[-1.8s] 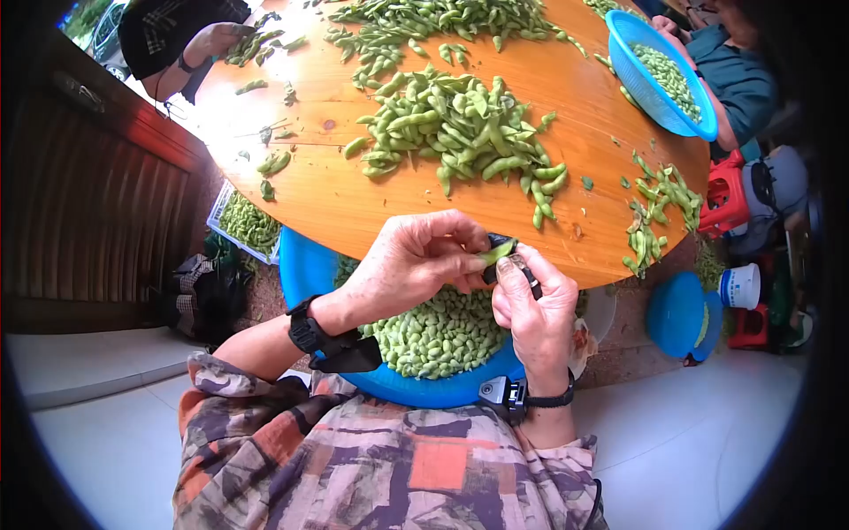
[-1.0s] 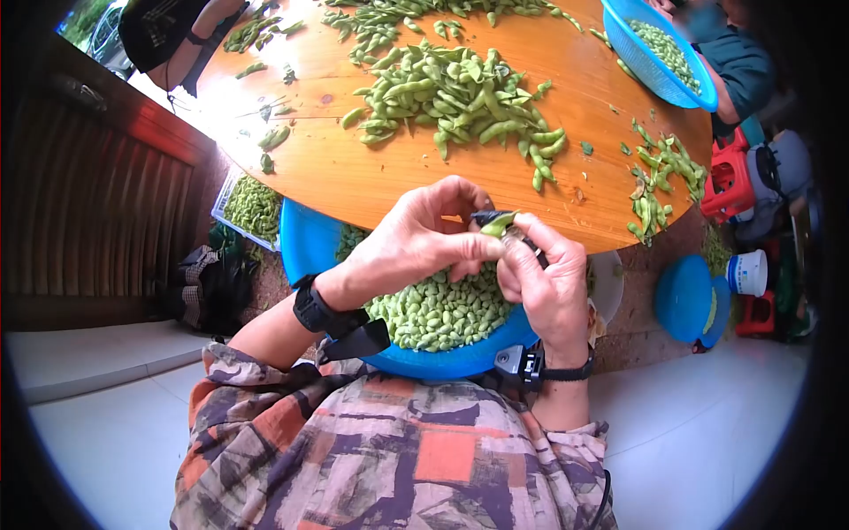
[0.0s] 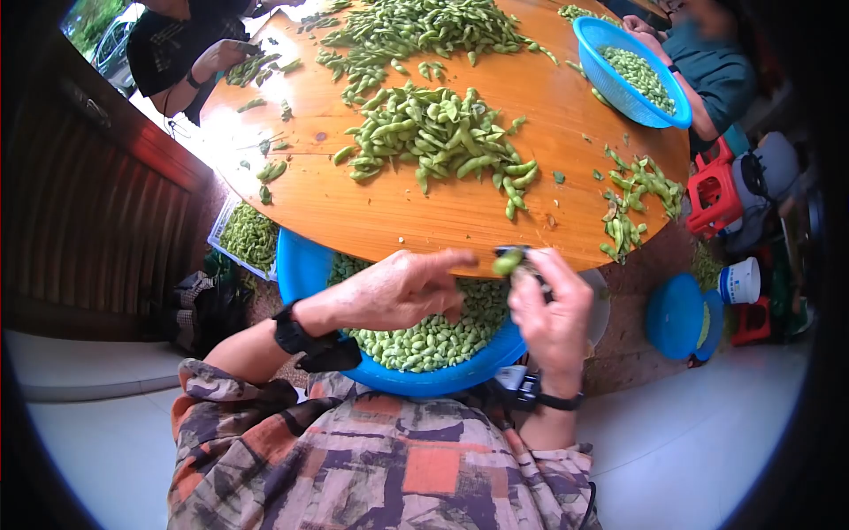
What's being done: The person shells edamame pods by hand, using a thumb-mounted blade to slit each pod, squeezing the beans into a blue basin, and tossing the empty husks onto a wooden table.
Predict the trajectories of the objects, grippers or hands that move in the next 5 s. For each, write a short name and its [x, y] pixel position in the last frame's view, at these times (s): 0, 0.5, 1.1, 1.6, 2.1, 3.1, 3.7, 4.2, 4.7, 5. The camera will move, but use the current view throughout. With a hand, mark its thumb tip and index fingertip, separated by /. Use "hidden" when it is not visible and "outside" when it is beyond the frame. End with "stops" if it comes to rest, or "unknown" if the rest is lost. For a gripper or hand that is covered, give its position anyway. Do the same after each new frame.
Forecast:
green edamame pod: [476, 164] [480, 196] [483, 237] [474, 241] [473, 268] [463, 274] hidden hidden [461, 278] [453, 279]
left hand: [456, 297]/[478, 273] [460, 177]/[462, 166] [463, 248]/[460, 251] [450, 246]/[451, 255] [453, 259]/[465, 264] [435, 237]/[437, 221] [421, 290]/[451, 275] [450, 297]/[454, 283] [449, 290]/[442, 290] [440, 288]/[434, 289]
right hand: [520, 275]/[514, 262] [573, 274]/[570, 250] [491, 247]/[476, 232] [493, 258]/[477, 240] [483, 271]/[470, 262] [516, 247]/[512, 227] [535, 276]/[534, 260] [530, 281]/[526, 268] [467, 295]/[461, 277] [457, 294]/[451, 275]

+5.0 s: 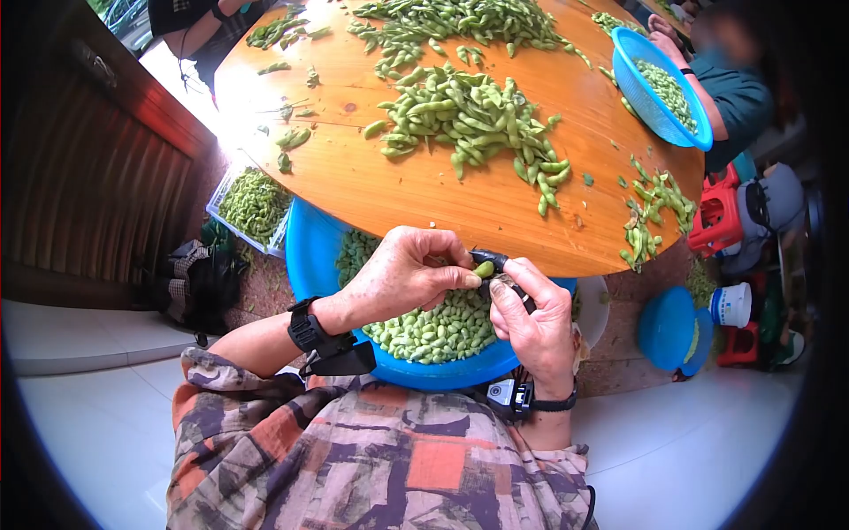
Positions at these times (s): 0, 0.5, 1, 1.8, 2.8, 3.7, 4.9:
green edamame pod: hidden hidden hidden hidden [485, 160] [504, 198] [575, 270]
left hand: [474, 279]/[466, 279] [472, 288]/[467, 287] [480, 267]/[475, 292] [470, 295]/[477, 297] [470, 161]/[478, 151] [492, 204]/[489, 202] [479, 270]/[496, 266]
right hand: [492, 286]/[485, 266] [498, 288]/[489, 281] [499, 288]/[498, 276] [498, 283]/[494, 275] [527, 203]/[514, 193] [522, 198]/[504, 182] [594, 275]/[581, 256]

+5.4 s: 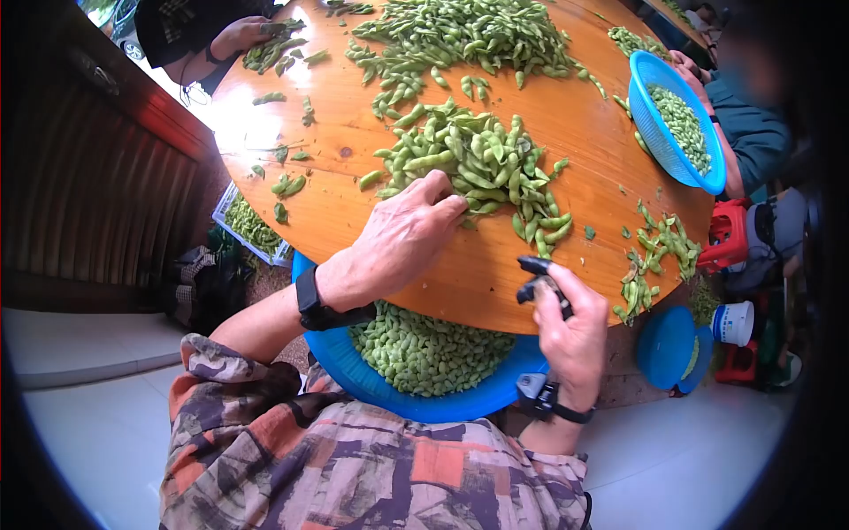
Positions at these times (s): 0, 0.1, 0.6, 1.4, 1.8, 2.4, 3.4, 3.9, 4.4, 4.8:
green edamame pod: [467, 221] [477, 237] [489, 271] [490, 288] [477, 287] [482, 283] [477, 288] [472, 295] [469, 297] [604, 361]
left hand: [450, 227]/[459, 206] [468, 240]/[470, 232] [475, 279]/[466, 280] [478, 301]/[468, 280] [469, 288]/[466, 285] [469, 290]/[457, 284] [472, 305]/[461, 296] [460, 294]/[448, 316] [460, 297]/[463, 305] [434, 284]/[457, 279]
right hand: [540, 289]/[531, 266] [516, 272]/[508, 249] [499, 283]/[489, 265] [496, 297]/[492, 285] [488, 298]/[488, 287] [484, 288]/[484, 272] [485, 293]/[483, 274] [480, 300]/[473, 284] [484, 304]/[486, 291] [614, 366]/[613, 346]

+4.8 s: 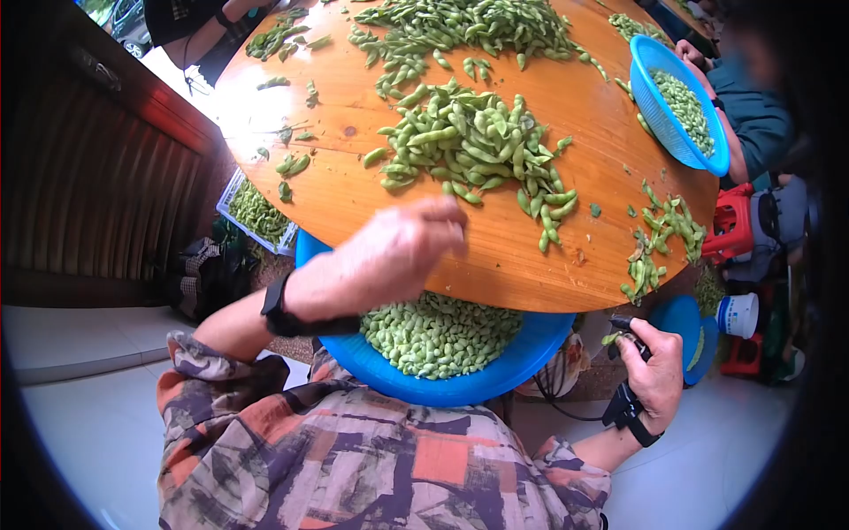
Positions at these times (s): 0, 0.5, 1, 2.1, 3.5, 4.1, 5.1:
green edamame pod: [447, 189] [474, 199] [493, 272] [491, 265] hidden hidden hidden
green edamame pod: [467, 193] [467, 193] [467, 193] [467, 193] hidden hidden [504, 259]
left hand: [439, 257]/[463, 252] [456, 203]/[464, 194] [478, 269]/[476, 267] [476, 278]/[485, 239] [470, 229]/[469, 222] [484, 301]/[490, 287] [495, 264]/[490, 263]
right hand: [623, 345]/[622, 325] [605, 348]/[619, 344] [617, 329]/[619, 317] [492, 277]/[481, 266] [521, 250]/[513, 233] [571, 296]/[568, 274] [510, 289]/[502, 268]

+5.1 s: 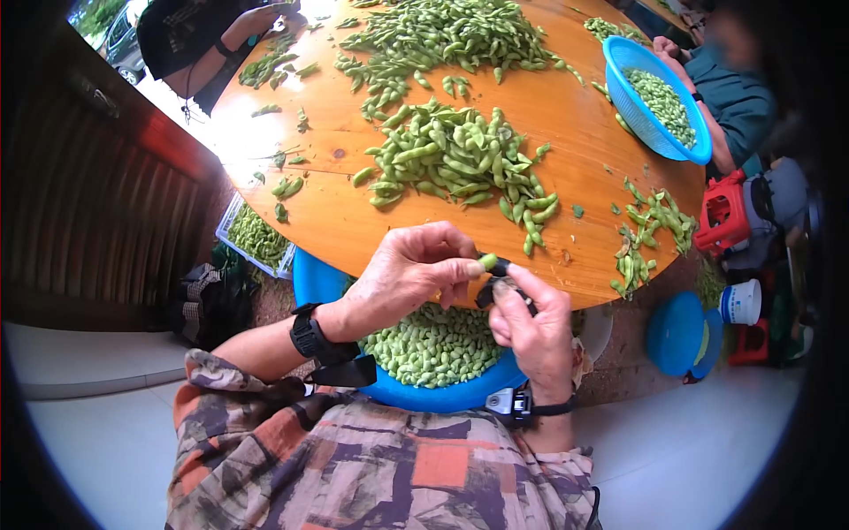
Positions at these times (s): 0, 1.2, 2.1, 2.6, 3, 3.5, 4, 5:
green edamame pod: [487, 262] [473, 273] [459, 266] [528, 314] hidden hidden hidden hidden
green edamame pod: [528, 244] [528, 244] [528, 244] [528, 244] [532, 239] [507, 235] [497, 255] [478, 246]
left hand: [477, 266]/[473, 265] [469, 282]/[466, 266] [456, 271]/[479, 275] [482, 352]/[492, 346] [522, 225]/[539, 216] [506, 253]/[489, 252] [482, 268]/[474, 259] [474, 241]/[496, 232]
right hand: [495, 290]/[486, 271] [478, 287]/[474, 273] [472, 280]/[469, 263] [547, 322]/[541, 307] [608, 318]/[603, 297] [517, 256]/[507, 241] [505, 266]/[494, 250] [480, 274]/[485, 248]

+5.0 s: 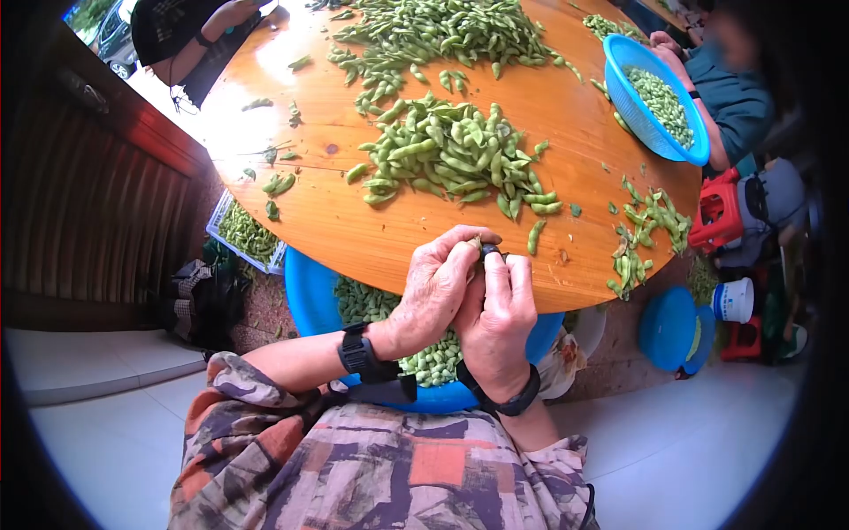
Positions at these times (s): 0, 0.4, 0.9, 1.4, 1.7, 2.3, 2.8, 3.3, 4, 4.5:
green edamame pod: [476, 246] [487, 251] [504, 280] hidden hidden hidden hidden hidden hidden hidden
green edamame pod: [535, 237] [535, 237] [535, 237] [543, 239] [549, 241] [500, 260] [496, 259] [492, 258] [478, 266] [496, 250]
left hand: [473, 242]/[494, 232] [479, 253]/[495, 243] [492, 304]/[499, 306] [522, 243]/[538, 240] [539, 244]/[539, 231] [494, 266]/[485, 269] [506, 260]/[497, 257] [489, 264]/[495, 265] [476, 265]/[491, 253] [496, 266]/[505, 257]
right hand: [478, 275]/[484, 249] [499, 271]/[503, 249] [527, 288]/[514, 281] [602, 318]/[599, 300] [558, 281]/[557, 262] [509, 274]/[506, 264] [510, 276]/[506, 265] [497, 282]/[496, 274] [495, 278]/[498, 261] [506, 273]/[520, 253]

